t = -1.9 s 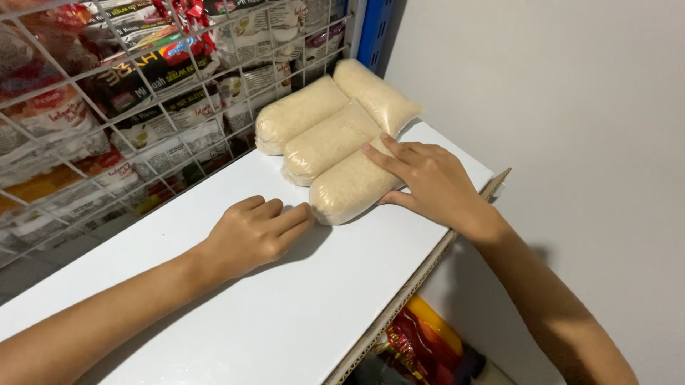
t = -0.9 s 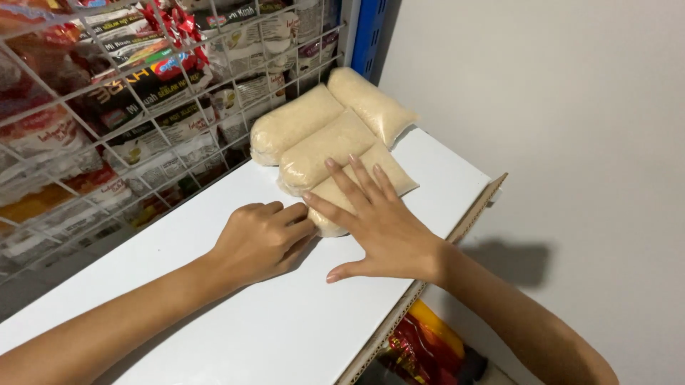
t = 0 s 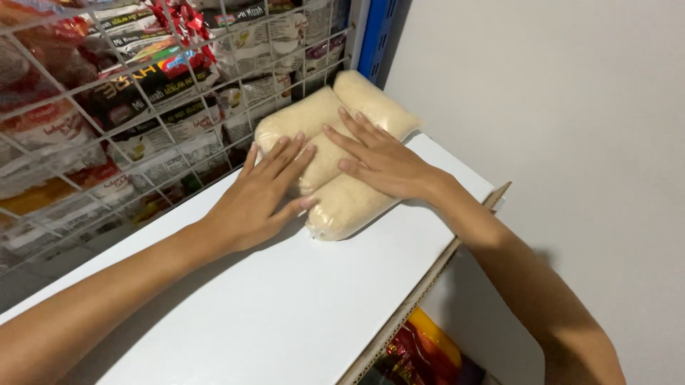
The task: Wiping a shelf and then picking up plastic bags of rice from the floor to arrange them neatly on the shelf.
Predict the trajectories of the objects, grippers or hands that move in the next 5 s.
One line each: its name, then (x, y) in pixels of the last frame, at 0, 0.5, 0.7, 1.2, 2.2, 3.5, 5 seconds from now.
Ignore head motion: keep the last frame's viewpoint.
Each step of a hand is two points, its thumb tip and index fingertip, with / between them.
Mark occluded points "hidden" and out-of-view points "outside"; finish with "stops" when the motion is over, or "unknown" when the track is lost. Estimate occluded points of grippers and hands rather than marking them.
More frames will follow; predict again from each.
left hand: (317, 209)/(317, 150) (304, 183)/(300, 133) (308, 183)/(301, 135) (326, 179)/(314, 127) (358, 140)/(344, 96) outside outside
right hand: (338, 163)/(324, 130) (294, 135)/(288, 110) (291, 130)/(282, 110) (301, 103)/(306, 110) (381, 91)/(361, 65) outside outside

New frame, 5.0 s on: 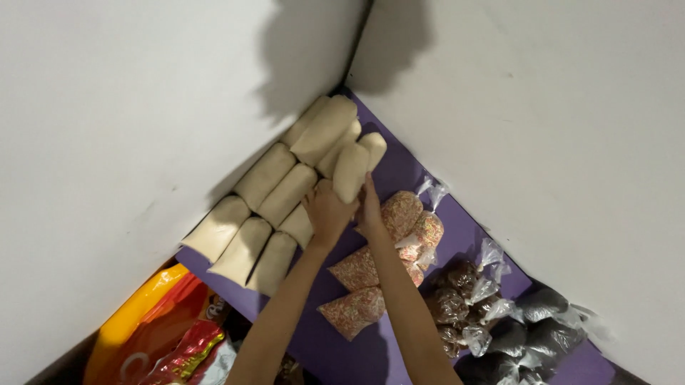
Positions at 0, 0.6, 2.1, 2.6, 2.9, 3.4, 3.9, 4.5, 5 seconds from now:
plastic bag of rice: (350, 172) (259, 306) hidden hidden hidden hidden hidden hidden hidden
left hand: (357, 197)/(334, 190) (260, 274)/(246, 235) unknown
right hand: (364, 171)/(351, 179) (227, 299)/(261, 254) unknown

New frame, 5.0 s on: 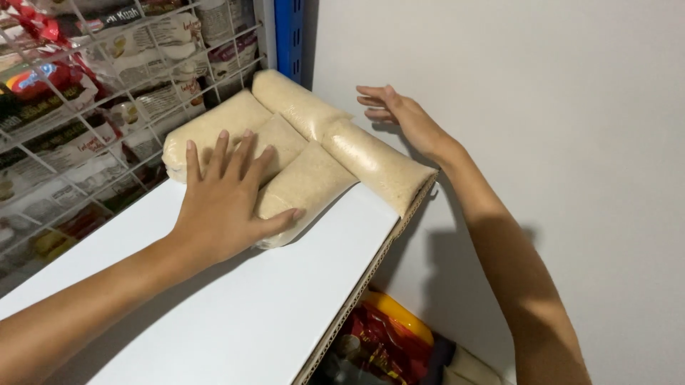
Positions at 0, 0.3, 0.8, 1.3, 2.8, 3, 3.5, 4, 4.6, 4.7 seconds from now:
left hand: (300, 215)/(274, 150) (246, 179)/(212, 115) (239, 213)/(249, 151) (235, 183)/(247, 125) (370, 170)/(381, 140) (371, 171)/(381, 140) (375, 171)/(382, 130) (302, 226)/(307, 173) (303, 226)/(306, 178) (303, 227)/(308, 179)
right hand: (382, 90)/(354, 91) (357, 83)/(334, 100) (313, 64)/(291, 79) (360, 87)/(327, 93) (385, 200)/(376, 132) (389, 200)/(376, 131) (387, 199)/(375, 137) (359, 171)/(335, 140) (339, 162)/(327, 112) (348, 176)/(347, 126)

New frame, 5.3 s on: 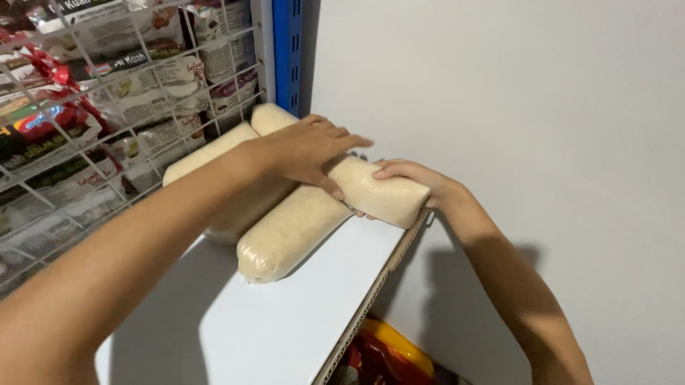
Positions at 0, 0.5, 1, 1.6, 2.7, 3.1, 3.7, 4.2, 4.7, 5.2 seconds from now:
plastic bag of rice: (379, 191) (370, 188) (372, 190) (367, 196) (358, 204) stops
left hand: (348, 200)/(362, 149) (361, 170)/(351, 152) (366, 169)/(362, 160) (371, 162)/(360, 160) (257, 195)/(250, 151) (263, 201)/(263, 162) (286, 185)/(262, 145) (260, 190)/(249, 147) (184, 210)/(192, 182) (155, 212)/(183, 181)
right hand: (375, 176)/(353, 174) (374, 200)/(380, 182) (355, 218)/(363, 155) (339, 220)/(360, 154) (330, 182)/(312, 150) (273, 152)/(258, 119) (262, 145)/(248, 121) (242, 159)/(237, 127) (224, 208)/(206, 179) (203, 204)/(186, 175)

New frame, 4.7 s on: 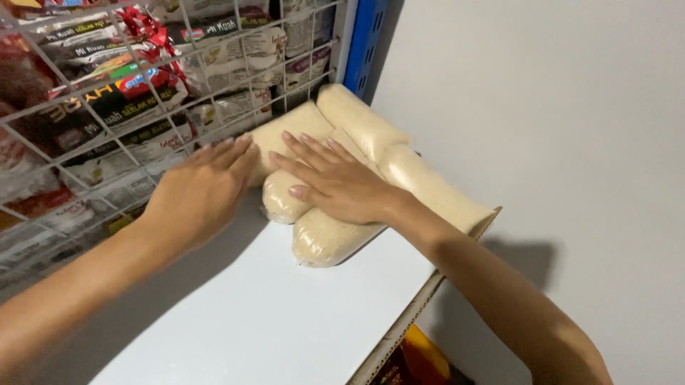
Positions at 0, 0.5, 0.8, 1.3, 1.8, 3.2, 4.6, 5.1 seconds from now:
plastic bag of rice: (284, 136) (284, 136) (279, 146) (270, 147) (256, 161) (283, 145) (273, 147) (275, 146)
left hand: (247, 179)/(256, 151) (221, 176)/(248, 149) (231, 175)/(208, 174) (264, 173)/(223, 157) (216, 213)/(212, 167) (284, 166)/(284, 118) (251, 170)/(214, 167) (252, 182)/(239, 153)
right hand: (289, 183)/(272, 151) (269, 176)/(254, 145) (300, 129)/(294, 109) (301, 117)/(287, 112) (289, 142)/(272, 102) (324, 94)/(309, 89) (316, 142)/(310, 118) (320, 141)/(319, 130)

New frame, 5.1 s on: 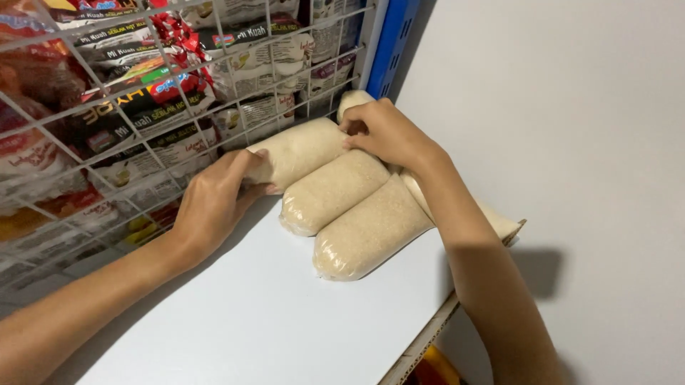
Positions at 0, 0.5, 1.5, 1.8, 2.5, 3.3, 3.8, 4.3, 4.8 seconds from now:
left hand: (273, 186)/(263, 157) (275, 174)/(265, 161) (326, 228)/(349, 173) (319, 239)/(332, 184) (368, 300)/(406, 268) (314, 235)/(343, 172) (340, 290)/(370, 250) (350, 305)/(374, 257) (516, 334)/(518, 333)
right hand: (342, 147)/(341, 135) (338, 135)/(340, 121) (363, 158)/(357, 141) (379, 182)/(369, 144) (419, 146)/(423, 113) (370, 135)/(370, 100) (419, 169)/(411, 136) (407, 164)/(402, 131) outside

